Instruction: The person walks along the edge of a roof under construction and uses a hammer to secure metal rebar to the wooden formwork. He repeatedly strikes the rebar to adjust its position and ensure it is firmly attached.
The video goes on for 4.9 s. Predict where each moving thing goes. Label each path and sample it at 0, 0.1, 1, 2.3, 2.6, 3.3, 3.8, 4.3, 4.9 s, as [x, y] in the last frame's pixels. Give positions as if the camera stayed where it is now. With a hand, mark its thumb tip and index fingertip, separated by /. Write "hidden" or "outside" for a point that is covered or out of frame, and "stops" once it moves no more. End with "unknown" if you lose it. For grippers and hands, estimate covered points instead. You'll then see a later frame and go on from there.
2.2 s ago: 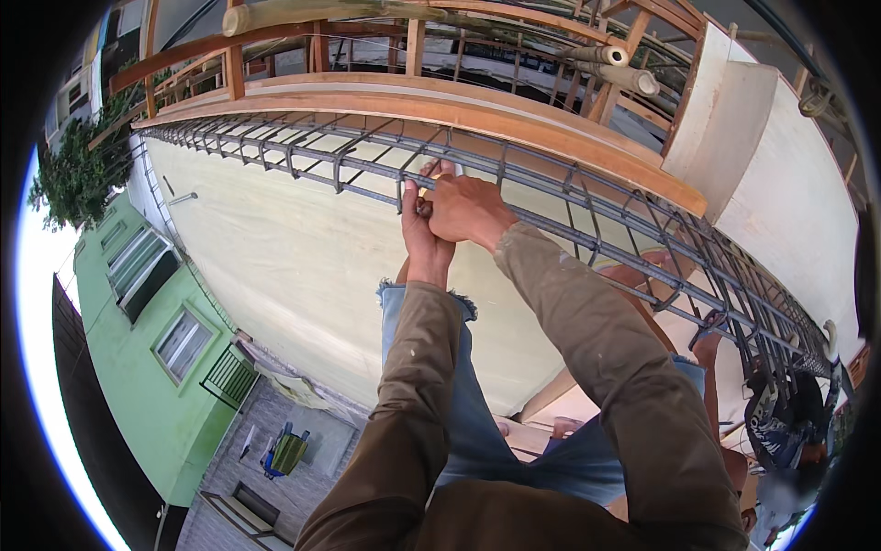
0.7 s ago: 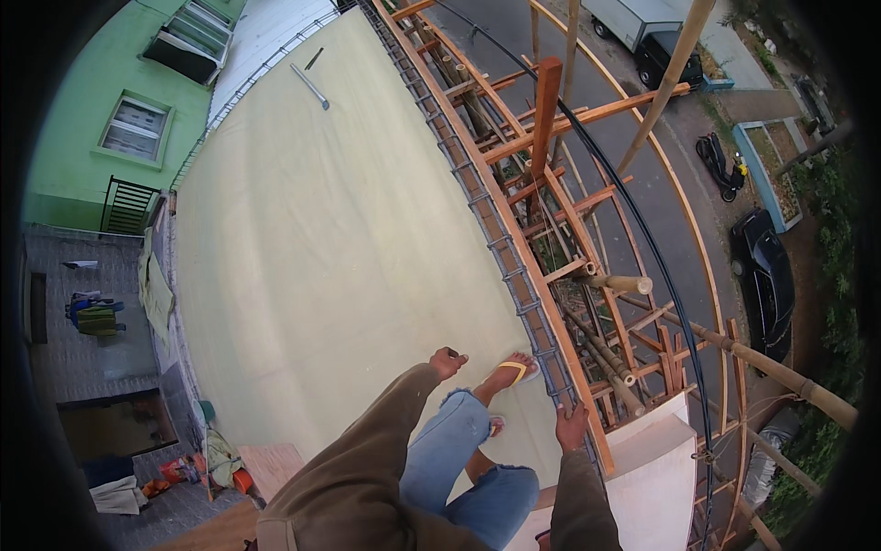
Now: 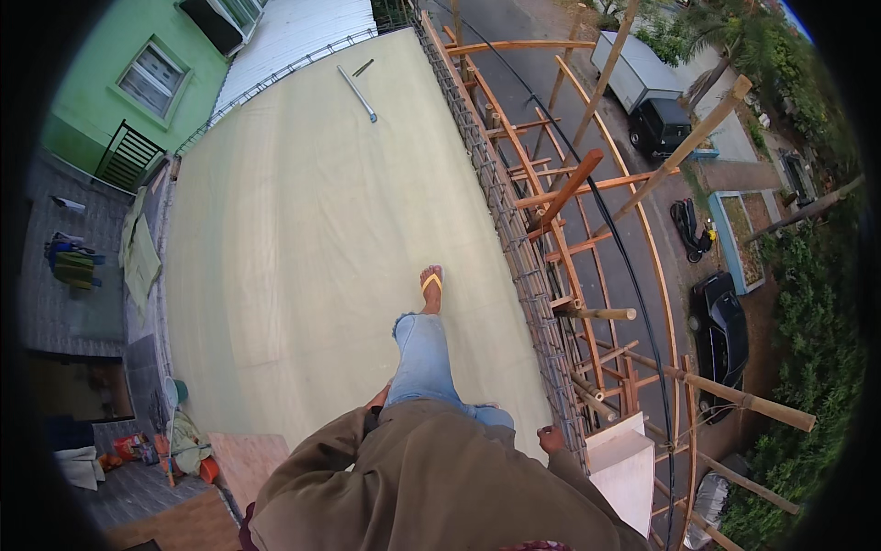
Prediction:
long steel rebar cage: [526, 269] [526, 269] [526, 269] [445, 167] [438, 154] [432, 135] [433, 124] [443, 148] [448, 163]
left hand: [401, 389]/[401, 387] [397, 374]/[396, 372] [362, 152]/[363, 155] [435, 70]/[426, 84] [438, 73]/[432, 87] [445, 70]/[438, 78] [443, 68]/[437, 73] [447, 73]/[440, 82] [446, 74]/[443, 81]
right hand: [538, 430]/[542, 431] [541, 415]/[546, 417] [482, 176]/[491, 182] [438, 81]/[452, 84] [445, 90]/[460, 94] [442, 92]/[450, 97] [444, 93]/[450, 93] [445, 97]/[454, 100] [446, 99]/[455, 102]

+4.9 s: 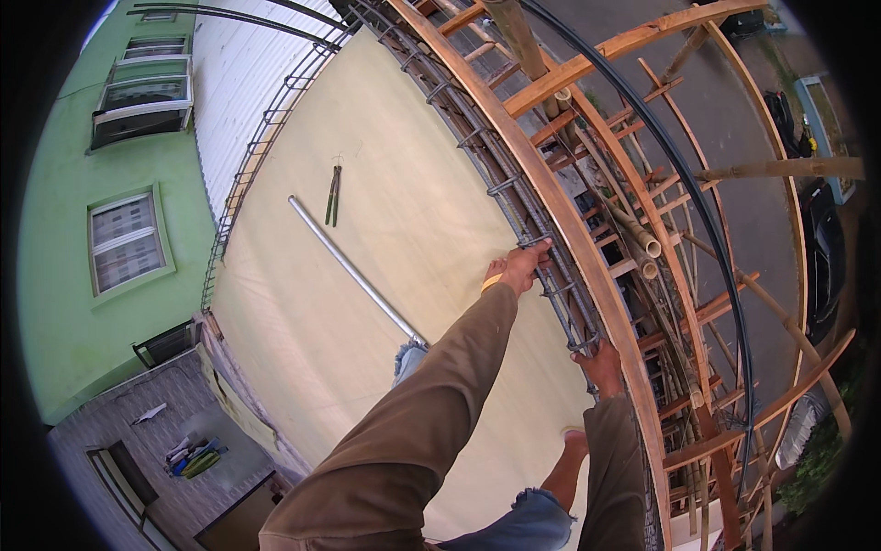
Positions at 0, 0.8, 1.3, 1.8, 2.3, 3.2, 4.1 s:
long steel rebar cage: [567, 296] [579, 298] [632, 470] stops
left hand: [551, 241]/[548, 249] [540, 270]/[525, 260] [453, 451]/[431, 402] [456, 424]/[447, 373] [462, 384]/[454, 338] [608, 541]/[612, 525] outside
right hand: [574, 357]/[593, 349] [588, 370]/[614, 344] [583, 447]/[598, 432] [519, 521]/[549, 515] [525, 518]/[554, 515] [405, 495]/[398, 485] outside

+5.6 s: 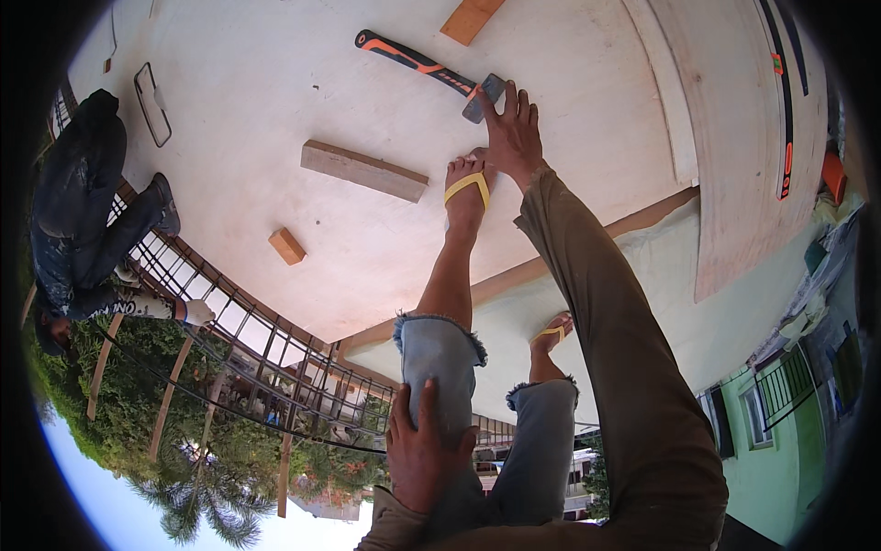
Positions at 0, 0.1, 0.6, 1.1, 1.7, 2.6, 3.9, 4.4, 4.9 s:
small sledgehammer with orange and black handle: [438, 72] [434, 65] [556, 364] [574, 535] [576, 528] [543, 475] [550, 471] [578, 475] [589, 464]
left hand: [472, 431]/[427, 382] [461, 428]/[415, 376] [488, 449]/[513, 418] [570, 516]/[575, 517] [565, 531]/[565, 530] [641, 458]/[643, 456] [601, 464]/[602, 462] [590, 471]/[591, 468] [569, 475]/[571, 472]
right hand: [483, 141]/[489, 91] [474, 120]/[480, 78] [534, 416]/[543, 377] outside/[568, 529] [569, 527]/[571, 521] [542, 479]/[540, 479] [550, 476]/[547, 475] [577, 478]/[575, 477] [587, 463]/[585, 462]

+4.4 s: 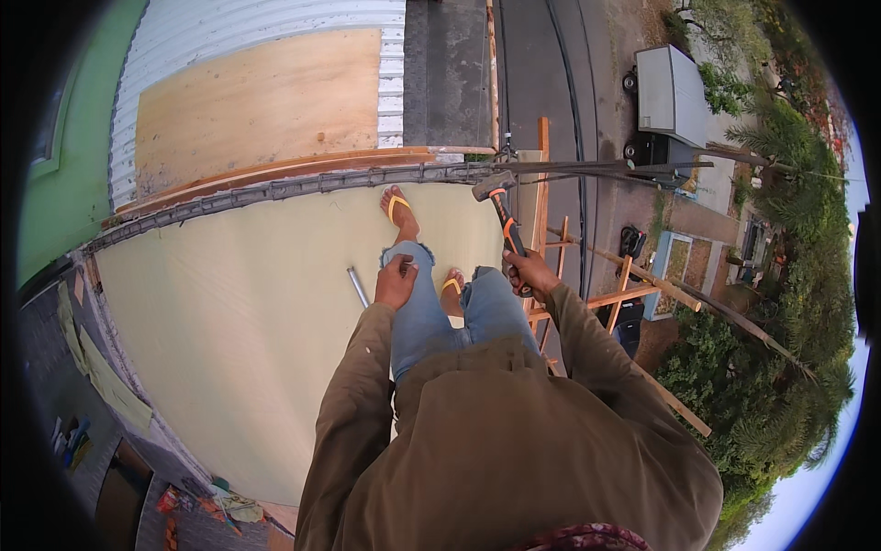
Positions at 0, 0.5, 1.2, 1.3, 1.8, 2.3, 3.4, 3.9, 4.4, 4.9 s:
small sledgehammer with orange and black handle: [504, 218] [460, 54] [508, 141] [501, 145] [507, 106] [519, 78] [519, 79] [518, 82] stops
left hand: [417, 268]/[411, 261] [551, 195]/[542, 162] [555, 190]/[552, 177] [552, 190]/[551, 178] [548, 193]/[551, 182] [549, 197]/[553, 185] [552, 198]/[557, 185] [551, 197]/[555, 183] stops
right hand: [505, 256]/[509, 263] [459, 64]/[465, 70] [510, 122]/[521, 125] [505, 147]/[517, 151] [515, 115]/[525, 118] [519, 95]/[527, 103] [516, 91]/[523, 99] [521, 75]/[528, 85] [513, 92]/[522, 100] [512, 90]/[524, 98]

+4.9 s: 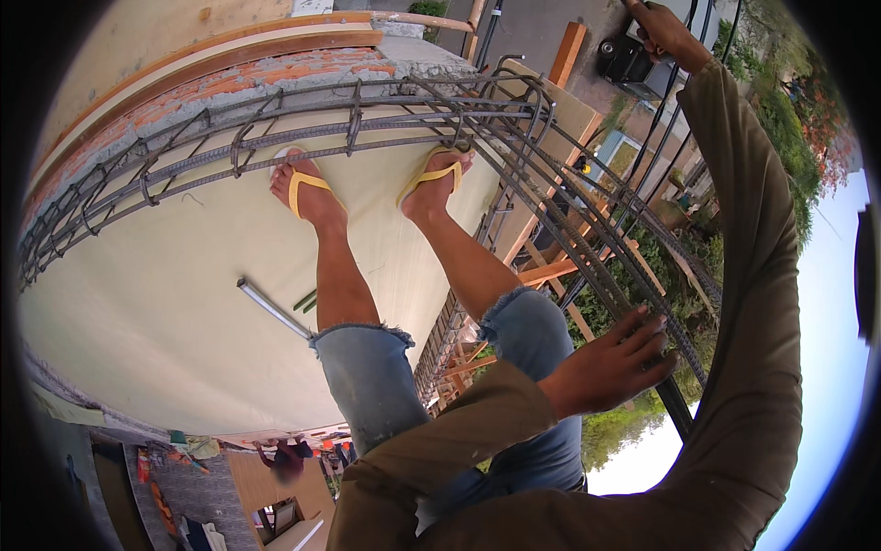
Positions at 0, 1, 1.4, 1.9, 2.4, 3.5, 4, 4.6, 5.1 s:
small sledgehammer with orange and black handle: [635, 6] [562, 37] [565, 84] [582, 104] [581, 27] outside outside outside outside
left hand: [642, 374]/[670, 358] [649, 367]/[678, 350] [650, 369]/[679, 353] [643, 370]/[673, 354] [647, 373]/[674, 353] [490, 385]/[491, 330] [345, 390]/[335, 347] [403, 355]/[388, 299] [396, 361]/[377, 311]
right hand: [625, 7]/[637, 33] [582, 46]/[601, 71] [583, 96]/[597, 114] [600, 116]/[611, 132] [599, 53]/[610, 73] [554, 6]/[568, 26] outside outside outside

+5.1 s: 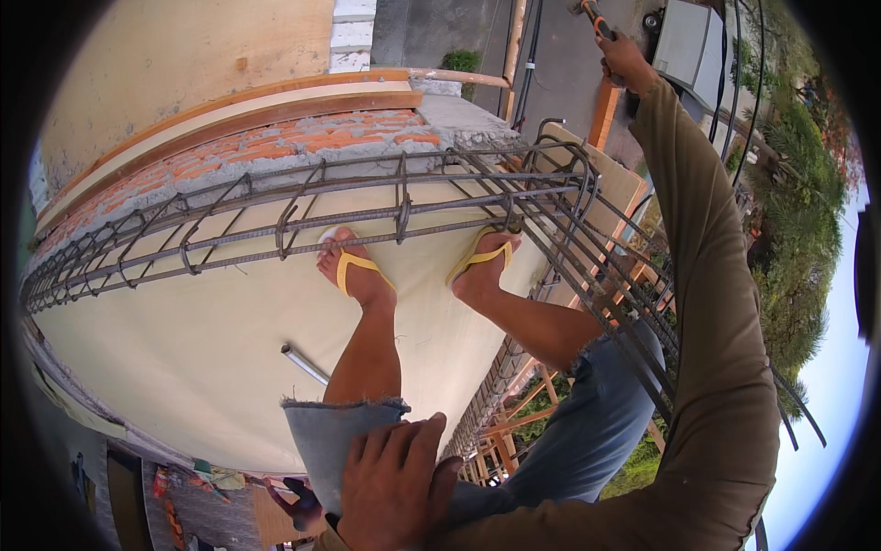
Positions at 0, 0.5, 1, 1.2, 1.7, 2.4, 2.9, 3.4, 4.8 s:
small sledgehammer with orange and black handle: [596, 21] [270, 516] outside [612, 506] [416, 521] [406, 513] [395, 518] hidden [396, 505]
left hand: [453, 462]/[436, 418] [432, 493]/[419, 479] outside outside/[283, 550] [331, 452]/[290, 421] [560, 499]/[560, 491] [552, 488]/[553, 480] [550, 448]/[551, 437] [473, 478]/[478, 470]
right hand: [595, 38]/[599, 48] outside/[357, 538] outside [583, 530]/[583, 522] [408, 528]/[402, 520] [393, 524]/[386, 518] [384, 529]/[379, 524] [378, 544]/[366, 534] [386, 513]/[380, 511]

